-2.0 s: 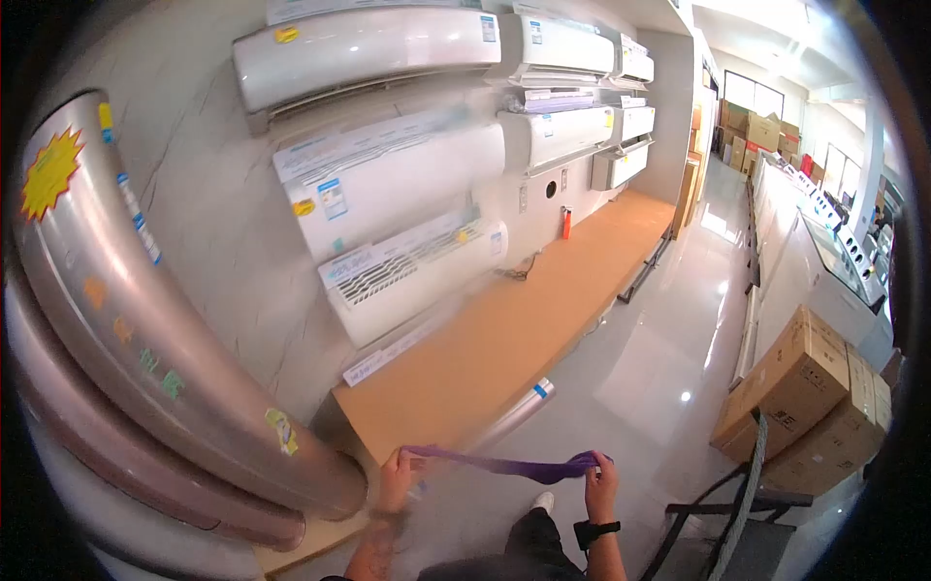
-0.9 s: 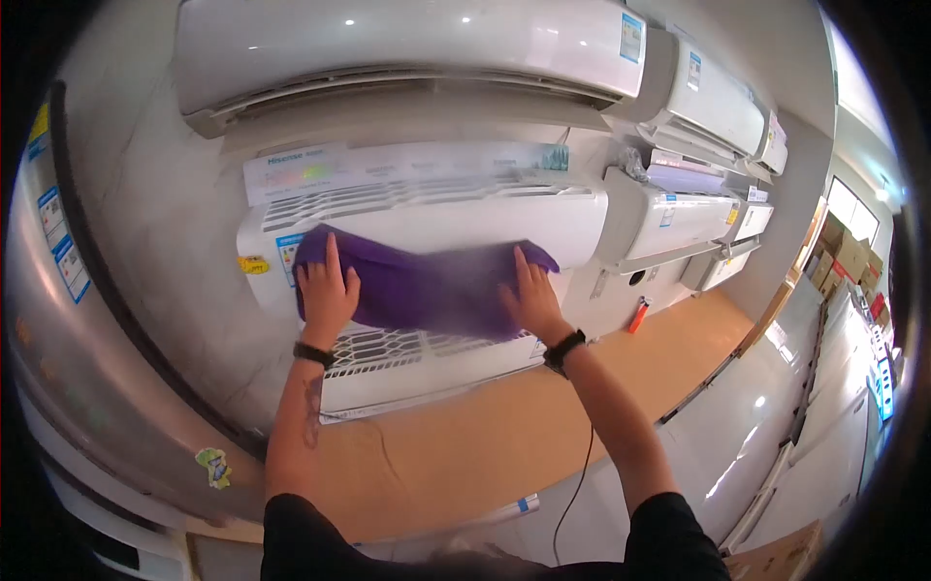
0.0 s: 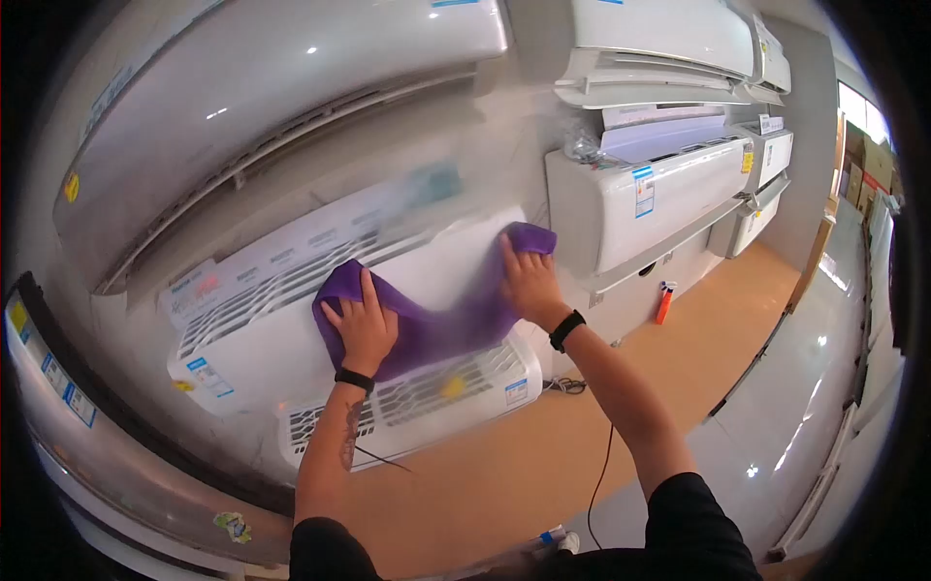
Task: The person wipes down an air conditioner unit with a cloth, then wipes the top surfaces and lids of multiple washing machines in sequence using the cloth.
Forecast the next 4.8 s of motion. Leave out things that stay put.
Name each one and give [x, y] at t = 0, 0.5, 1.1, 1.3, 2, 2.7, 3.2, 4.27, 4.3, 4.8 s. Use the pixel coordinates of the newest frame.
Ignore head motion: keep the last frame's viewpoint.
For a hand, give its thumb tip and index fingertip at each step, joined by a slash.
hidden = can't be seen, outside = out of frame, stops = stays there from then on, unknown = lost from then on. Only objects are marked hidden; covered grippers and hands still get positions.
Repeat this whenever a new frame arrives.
purple cloth: [439, 331] [471, 316] [452, 305] [457, 307] [443, 301] [452, 324] [460, 367] [787, 467] [793, 463] [836, 441]
left hand: [385, 307]/[363, 271] [418, 298]/[397, 256] [420, 304]/[401, 257] [424, 302]/[404, 259] [432, 293]/[411, 255] [431, 289]/[409, 254] [447, 358]/[447, 323] [755, 429]/[754, 429] [761, 424]/[760, 425] [812, 401]/[808, 407]
right hand: [507, 279]/[510, 236] [493, 266]/[500, 224] [478, 216]/[481, 203] [481, 225]/[481, 207] [451, 249]/[448, 218] [478, 285]/[467, 241] [484, 349]/[480, 315] [821, 487]/[821, 485] [824, 485]/[824, 483] unknown

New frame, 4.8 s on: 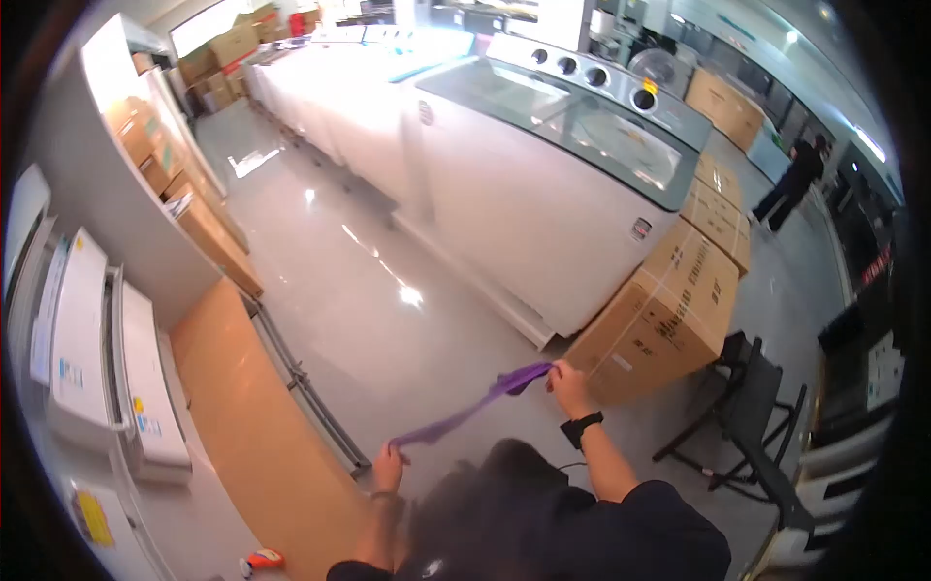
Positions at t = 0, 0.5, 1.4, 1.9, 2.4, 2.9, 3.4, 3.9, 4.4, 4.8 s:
purple cloth: [473, 408] [554, 244] [555, 123] [571, 119] [578, 116] [577, 129] [537, 146] [536, 137] [558, 123] [570, 116]
left hand: [393, 444]/[398, 444] [474, 207]/[475, 198] [542, 101]/[539, 86] [556, 93]/[551, 80] [563, 94]/[556, 81] [544, 104]/[538, 93] [508, 129]/[507, 109] [524, 113]/[514, 100] [551, 100]/[540, 89] [561, 90]/[554, 80]
right hand: [552, 370]/[550, 370] [641, 251]/[649, 240] [581, 111]/[607, 115] [600, 111]/[622, 117] [603, 106]/[623, 113] [610, 144]/[621, 145] [562, 142]/[585, 153] [562, 133]/[590, 146] [585, 110]/[609, 116] [599, 107]/[622, 112]

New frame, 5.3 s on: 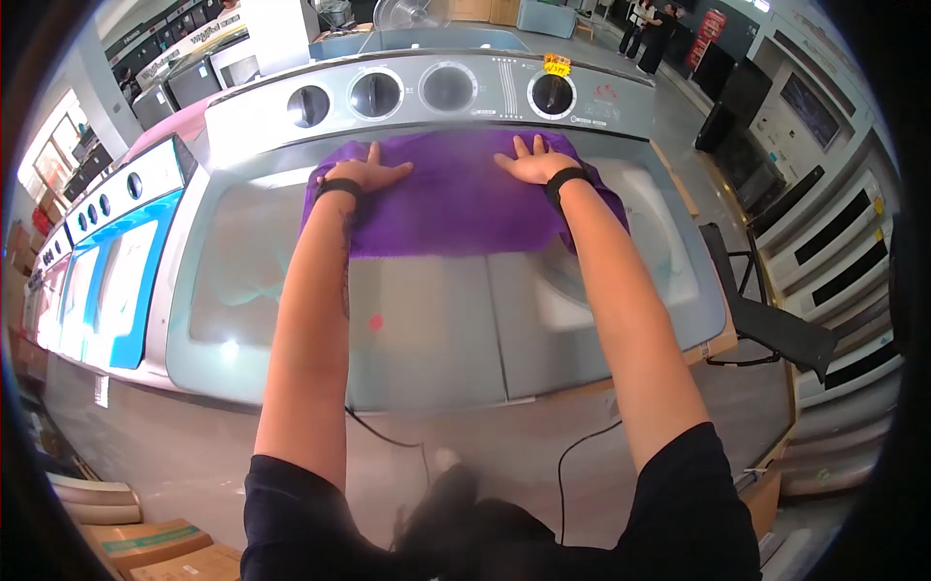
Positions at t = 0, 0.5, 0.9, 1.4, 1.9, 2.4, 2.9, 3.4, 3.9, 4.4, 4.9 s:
purple cloth: [458, 193] [467, 278] [475, 372] [420, 371] [369, 265] [355, 202] [350, 222] [330, 348] [306, 386] [305, 304] [307, 215]

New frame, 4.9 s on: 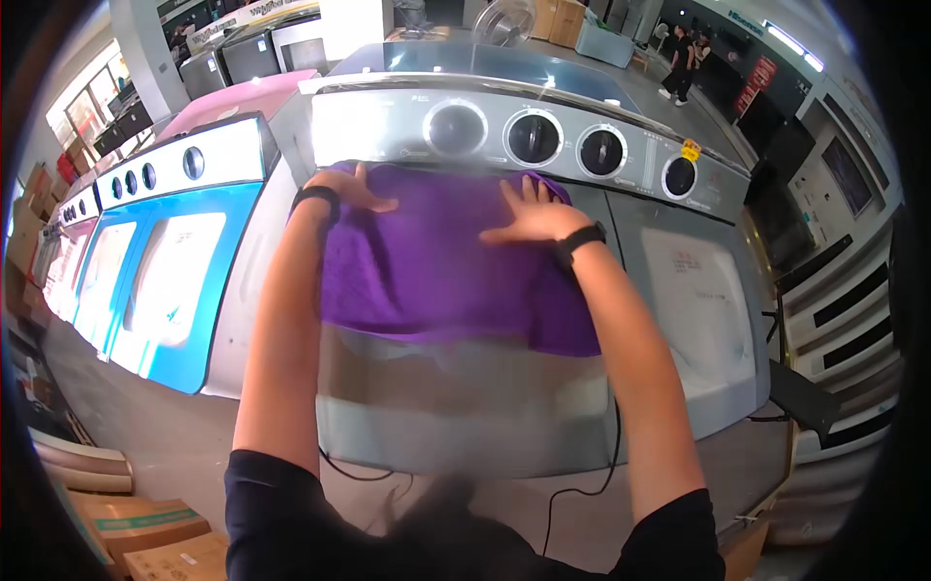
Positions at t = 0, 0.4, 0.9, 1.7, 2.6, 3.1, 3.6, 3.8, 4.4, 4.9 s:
purple cloth: [444, 256] [437, 254] [435, 390] [438, 394] [453, 274] [455, 333] [453, 459] [456, 443] [453, 353] [459, 261]
left hand: [392, 209]/[353, 162] [394, 214]/[366, 179] [384, 386]/[350, 330] [379, 341]/[354, 264] [402, 204]/[374, 168] [407, 333]/[372, 288] [405, 453]/[371, 391] [407, 430]/[366, 374] [398, 293]/[357, 249] [397, 207]/[365, 172]
right hand: [487, 242]/[512, 182] [482, 248]/[518, 208] [484, 417]/[533, 359] [506, 385]/[524, 352] [506, 236]/[545, 207] [532, 361]/[578, 313] [532, 463]/[565, 438] [527, 436]/[557, 414] [511, 316]/[548, 262] [504, 218]/[548, 166]

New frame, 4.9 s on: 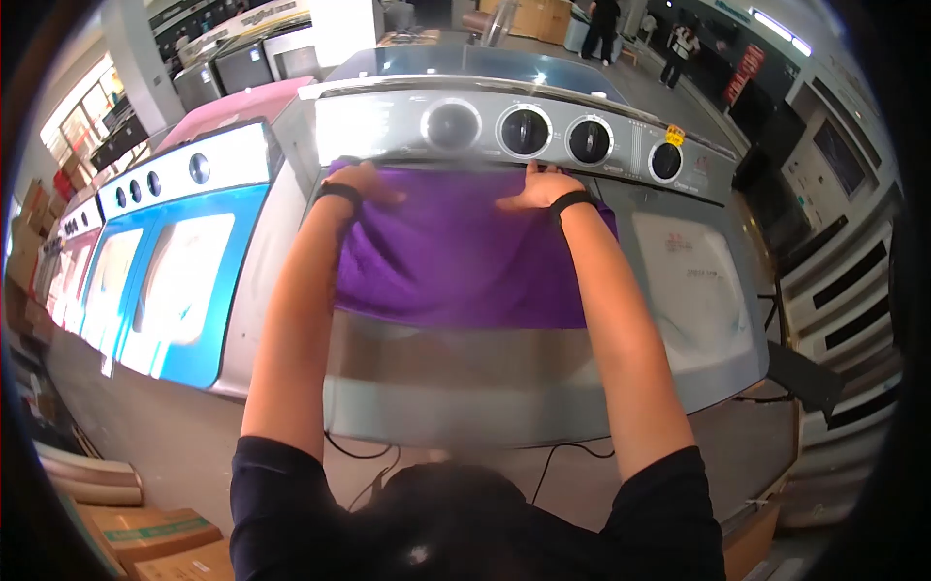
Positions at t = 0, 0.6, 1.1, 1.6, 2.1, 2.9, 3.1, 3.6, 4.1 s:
purple cloth: [460, 248] [446, 254] [442, 339] [457, 442] [444, 423] [442, 265] [447, 251] [477, 263] [471, 371]
left hand: [399, 201]/[367, 169] [387, 230]/[338, 199] [373, 365]/[307, 328] [374, 452]/[315, 400] [383, 394]/[337, 353] [387, 196]/[331, 172] [389, 184]/[334, 164] [450, 218]/[406, 189] unknown
right hand: [500, 206]/[539, 157] [495, 218]/[528, 182] [500, 346]/[528, 282] [512, 461]/[547, 382] [498, 421]/[530, 368] [470, 220]/[505, 181] [486, 199]/[518, 167] [578, 252]/[594, 228] [563, 397]/[607, 345]

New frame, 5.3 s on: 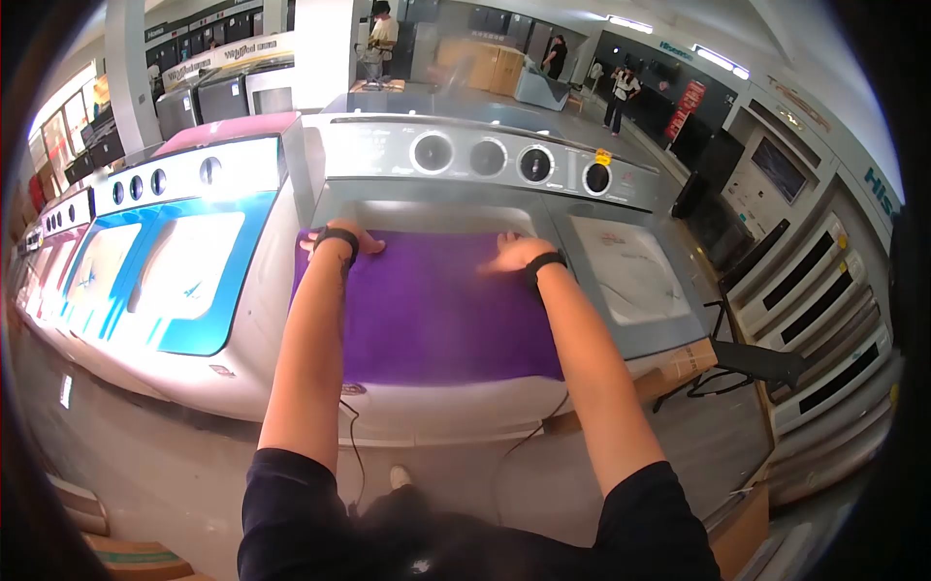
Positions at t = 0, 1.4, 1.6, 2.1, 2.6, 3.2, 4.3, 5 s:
purple cloth: [441, 305] hidden [402, 341] [415, 355] [411, 282] [408, 245] [405, 373] [405, 311]

